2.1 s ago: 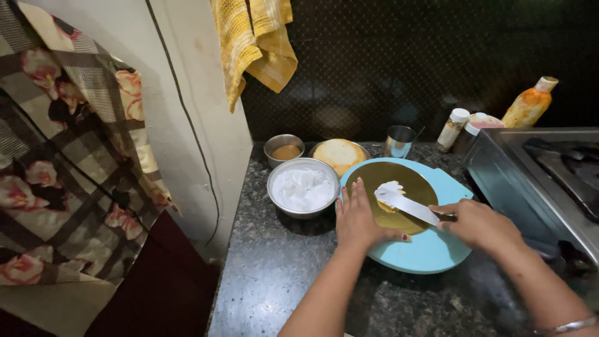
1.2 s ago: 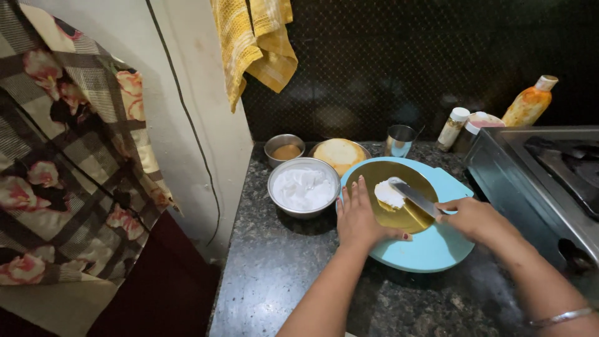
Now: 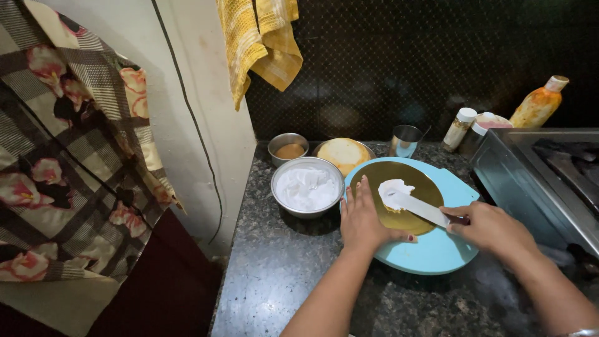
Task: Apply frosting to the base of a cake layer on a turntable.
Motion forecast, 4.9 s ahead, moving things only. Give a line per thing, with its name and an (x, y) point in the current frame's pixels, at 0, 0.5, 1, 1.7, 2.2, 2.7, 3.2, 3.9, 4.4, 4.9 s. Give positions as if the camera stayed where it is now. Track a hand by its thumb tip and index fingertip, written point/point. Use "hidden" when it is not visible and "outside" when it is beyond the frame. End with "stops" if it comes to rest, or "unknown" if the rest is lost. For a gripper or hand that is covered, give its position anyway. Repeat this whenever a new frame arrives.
metal icing spatula: (428, 212) (417, 211) (417, 213) (431, 203) (428, 209) (428, 207) (427, 206) (413, 206) (441, 207) (434, 214)
right hand: (451, 231)/(444, 209) (438, 232)/(435, 220) (437, 232)/(431, 212) (450, 224)/(448, 206) (447, 231)/(449, 217) (445, 226)/(446, 211) (444, 224)/(445, 211) (436, 225)/(433, 209) (469, 229)/(468, 214) (456, 235)/(453, 226)

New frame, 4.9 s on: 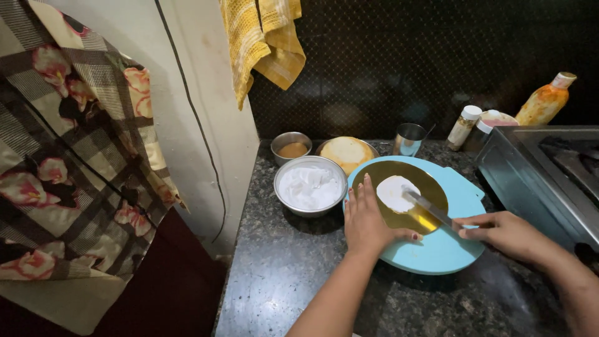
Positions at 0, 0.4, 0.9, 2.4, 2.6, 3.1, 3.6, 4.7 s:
round gold cake board: (400, 198) (400, 201) (403, 209) (414, 207) stops
left hand: (417, 241)/(362, 175) (403, 244)/(357, 188) (385, 241)/(360, 193) (424, 249)/(364, 187) (423, 248)/(363, 185) (423, 249)/(363, 185) (421, 249)/(364, 183) (428, 249)/(368, 195)
right hand: (461, 234)/(458, 225) (456, 237)/(457, 228) (459, 241)/(458, 229) (462, 234)/(462, 220) (453, 240)/(453, 224) (456, 229)/(457, 213) (455, 237)/(450, 223) (455, 225)/(453, 208)

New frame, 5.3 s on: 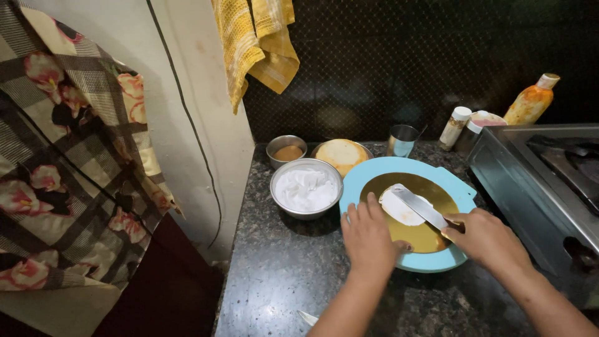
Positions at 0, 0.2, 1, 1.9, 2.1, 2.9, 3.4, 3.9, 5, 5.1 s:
metal icing spatula: (425, 210) (425, 210) (436, 207) (422, 225) (430, 213) (419, 225) (421, 222) (422, 217) (427, 199) (422, 200)
round gold cake board: (409, 211) (409, 211) (405, 204) (402, 201) (400, 200) stops
left hand: (410, 248)/(368, 193) (404, 252)/(363, 187) (420, 246)/(358, 196) (422, 241)/(357, 198) (422, 239)/(355, 198) (393, 232)/(360, 212) (394, 232)/(352, 202) stops
right hand: (445, 232)/(447, 216) (445, 233)/(447, 217) (456, 232)/(460, 218) (440, 249)/(446, 239) (447, 239)/(454, 232) (444, 247)/(444, 235) (444, 245)/(446, 231) (448, 238)/(450, 228) (444, 218)/(444, 203) (441, 220)/(439, 206)

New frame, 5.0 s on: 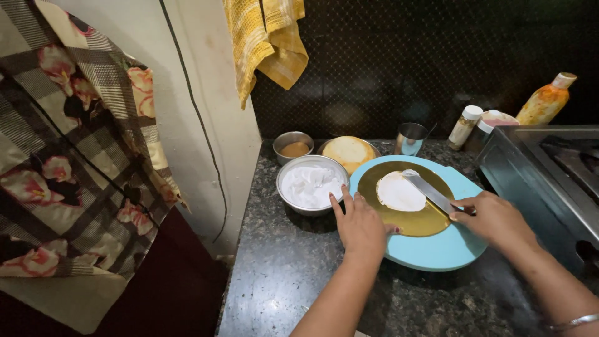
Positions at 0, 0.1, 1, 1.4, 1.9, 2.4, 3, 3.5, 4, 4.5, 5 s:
metal icing spatula: (436, 198) (431, 198) (431, 189) (422, 197) (429, 210) (452, 188) (459, 185) (456, 182) (454, 179) (451, 178) (445, 180)
left hand: (399, 232)/(359, 200) (400, 232)/(360, 203) (395, 230)/(359, 193) (391, 226)/(357, 188) (387, 226)/(359, 187) (382, 219)/(361, 183) stops
right hand: (453, 218)/(453, 202) (450, 220)/(448, 205) (452, 207)/(452, 198) (449, 215)/(444, 206) (460, 227)/(454, 219) (475, 202)/(470, 201) (477, 196)/(474, 193) (475, 194)/(471, 190) (473, 191)/(469, 186) (469, 189)/(465, 185) (464, 188)/(458, 183)

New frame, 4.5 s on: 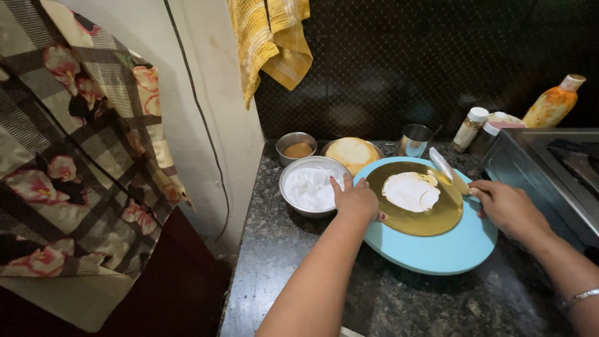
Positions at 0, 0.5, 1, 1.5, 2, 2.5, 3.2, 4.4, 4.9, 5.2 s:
metal icing spatula: (456, 180) (449, 182) (432, 191) (438, 187) (428, 203) (426, 193) (432, 215) (432, 219) (424, 216) (438, 194)
right hand: (473, 191)/(469, 187) (469, 191)/(462, 186) (456, 205)/(452, 199) (462, 208)/(455, 203) (457, 220)/(449, 212) (451, 211)/(444, 199) (465, 233)/(455, 221) (463, 239)/(457, 227) (451, 236)/(449, 226) (458, 212)/(457, 201)

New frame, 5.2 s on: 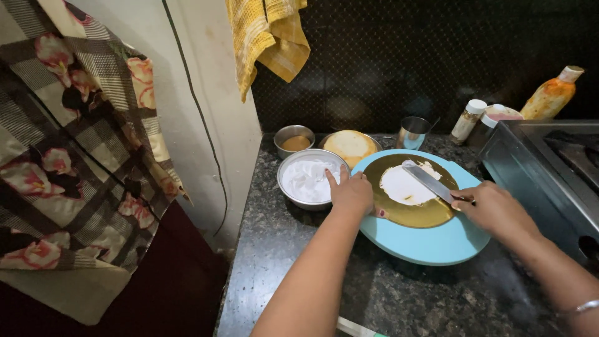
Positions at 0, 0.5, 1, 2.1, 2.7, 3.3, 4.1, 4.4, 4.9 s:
metal icing spatula: (434, 186) (414, 198) (443, 211) (437, 191) (430, 195) (430, 203) (436, 198) (420, 213) (424, 215)
left hand: (384, 219)/(361, 175) (376, 210)/(360, 177) (384, 219)/(360, 176) (380, 216)/(359, 177) (383, 219)/(361, 177) (382, 217)/(360, 178) (383, 218)/(360, 179) (379, 215)/(361, 179) (384, 221)/(361, 177)
right hand: (454, 204)/(453, 193) (439, 218)/(434, 202) (480, 226)/(468, 211) (461, 211)/(458, 196) (454, 221)/(453, 208) (454, 225)/(450, 210) (456, 219)/(454, 205) (448, 235)/(440, 223) (449, 236)/(446, 221)

